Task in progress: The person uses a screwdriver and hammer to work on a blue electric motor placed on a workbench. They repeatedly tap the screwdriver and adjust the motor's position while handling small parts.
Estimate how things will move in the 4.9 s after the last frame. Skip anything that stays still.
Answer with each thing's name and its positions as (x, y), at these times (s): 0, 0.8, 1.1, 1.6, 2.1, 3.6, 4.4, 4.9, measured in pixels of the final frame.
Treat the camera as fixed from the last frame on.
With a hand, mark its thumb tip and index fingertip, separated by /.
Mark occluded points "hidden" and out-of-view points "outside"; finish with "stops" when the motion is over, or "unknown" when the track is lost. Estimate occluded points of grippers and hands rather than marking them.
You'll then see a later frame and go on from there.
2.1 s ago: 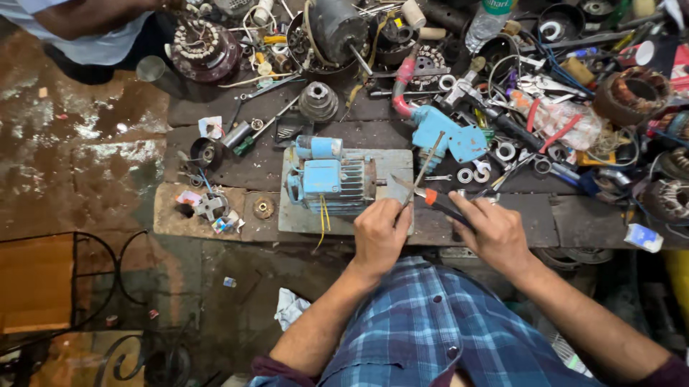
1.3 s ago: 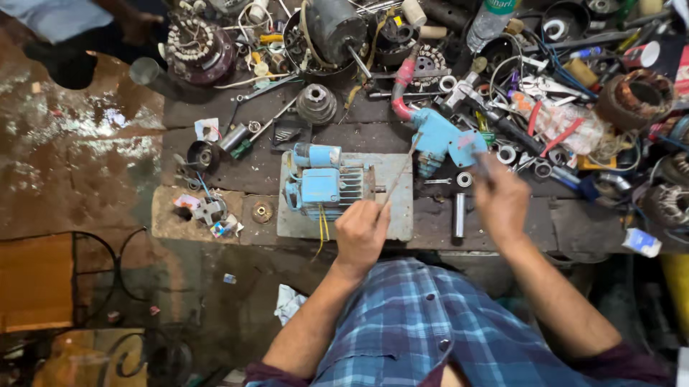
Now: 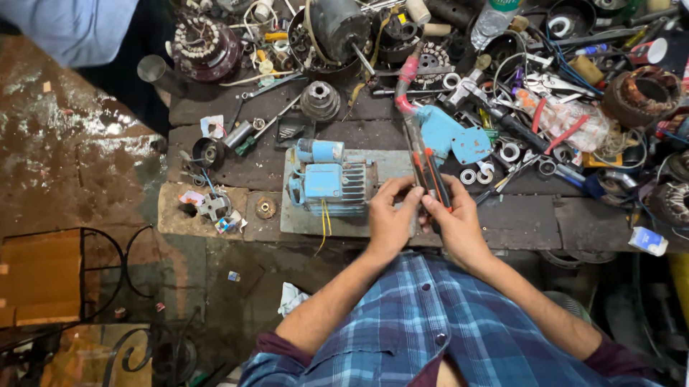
orange and black utility knife: (424, 167) (427, 185) (412, 213) (467, 175) (477, 205) (473, 200) stops
long thin metal bolt: (396, 196) (368, 209) (368, 219) (365, 213) (392, 209) (404, 220) (404, 221) (398, 218)
left hand: (418, 191)/(415, 181) (366, 212)/(374, 219) (364, 216)/(371, 220) (359, 227)/(355, 225) (373, 226)/(371, 222) (276, 216)/(283, 218) (268, 171)/(282, 161) (269, 180)/(282, 170)
right hand: (426, 198)/(428, 179) (431, 209)/(434, 184) (431, 223)/(419, 199) (470, 192)/(472, 174) (490, 213)/(497, 196) (438, 229)/(437, 226) (436, 226)/(436, 222) (427, 221)/(425, 218)

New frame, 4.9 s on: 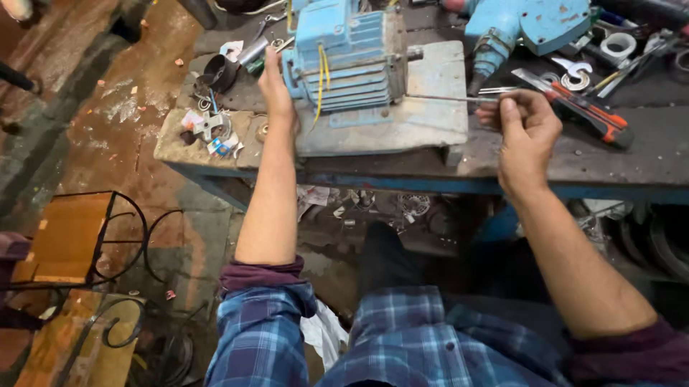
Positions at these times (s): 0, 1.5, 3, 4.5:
long thin metal bolt: (452, 99) (435, 99) (430, 101) (427, 92)
left hand: (263, 46)/(284, 45) (223, 107)/(228, 125) (233, 117)/(229, 126) (239, 114)/(232, 133)
right hand: (507, 94)/(502, 90) (474, 95)/(471, 93) (466, 89)/(465, 97) (450, 60)/(452, 79)

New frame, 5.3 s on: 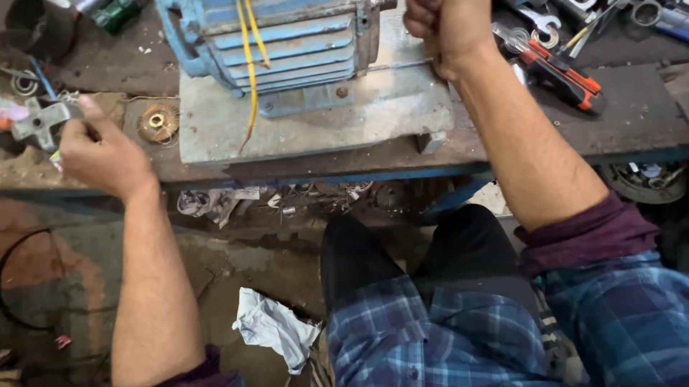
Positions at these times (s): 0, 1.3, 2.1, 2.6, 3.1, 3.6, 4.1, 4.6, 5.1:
long thin metal bolt: (398, 67) (393, 52) stops
blue-handled metal tool: hidden hidden hidden outside outside outside (477, 106) (517, 77) (537, 86)
left hand: (85, 99)/(103, 138) (92, 117)/(101, 144) (97, 119)/(104, 142) (84, 103)/(93, 129) (88, 100)/(100, 129) (81, 96)/(94, 126) stops
right hand: outside/(447, 8) outside (684, 34)/outside outside outside (688, 76)/(676, 84) (503, 119)/(494, 145) (518, 104)/(507, 126) (507, 100)/(489, 126)

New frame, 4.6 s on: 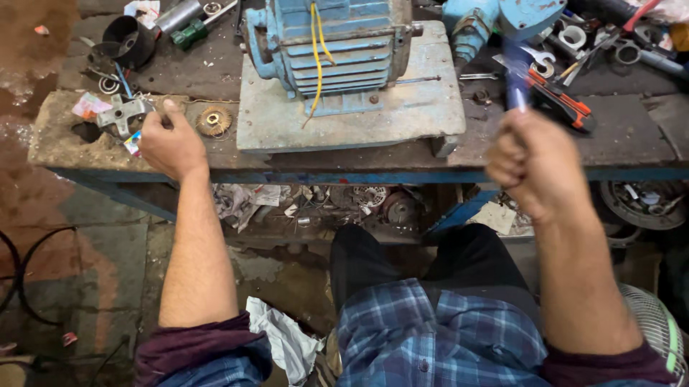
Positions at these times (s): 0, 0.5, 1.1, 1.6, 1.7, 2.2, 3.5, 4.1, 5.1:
long thin metal bolt: (413, 81) (413, 81) (413, 81) (413, 81) (413, 81) (413, 81) hidden hidden (397, 99)
blue-handled metal tool: (517, 95) (531, 97) (450, 110) (434, 115) (454, 112) (452, 112) hidden hidden (423, 66)
left hand: (169, 100)/(172, 124) (171, 102)/(173, 126) (172, 102)/(176, 127) (173, 107)/(176, 130) (174, 109)/(177, 133) (173, 108)/(176, 135) (178, 115)/(178, 143) (182, 119)/(179, 147) (176, 118)/(176, 143)
right hand: (519, 116)/(511, 132) (510, 109)/(495, 127) (467, 117)/(456, 139) (446, 124)/(436, 147) (460, 120)/(444, 141) (445, 122)/(427, 144) (412, 109)/(414, 108) (406, 107)/(412, 111) (394, 104)/(398, 97)

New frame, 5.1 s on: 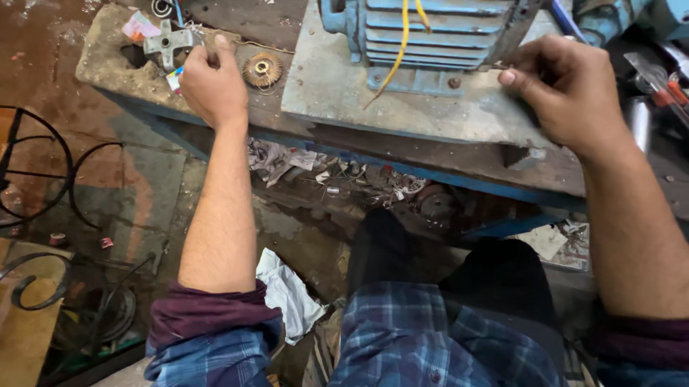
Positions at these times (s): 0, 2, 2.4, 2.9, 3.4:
left hand: (221, 35)/(218, 68) (224, 58)/(223, 76) (235, 40)/(237, 67) (224, 33)/(224, 66) (229, 27)/(230, 57)
right hand: (501, 74)/(510, 65) (538, 59)/(544, 74) (557, 68)/(552, 82) (658, 81)/(646, 98) (570, 49)/(576, 56)

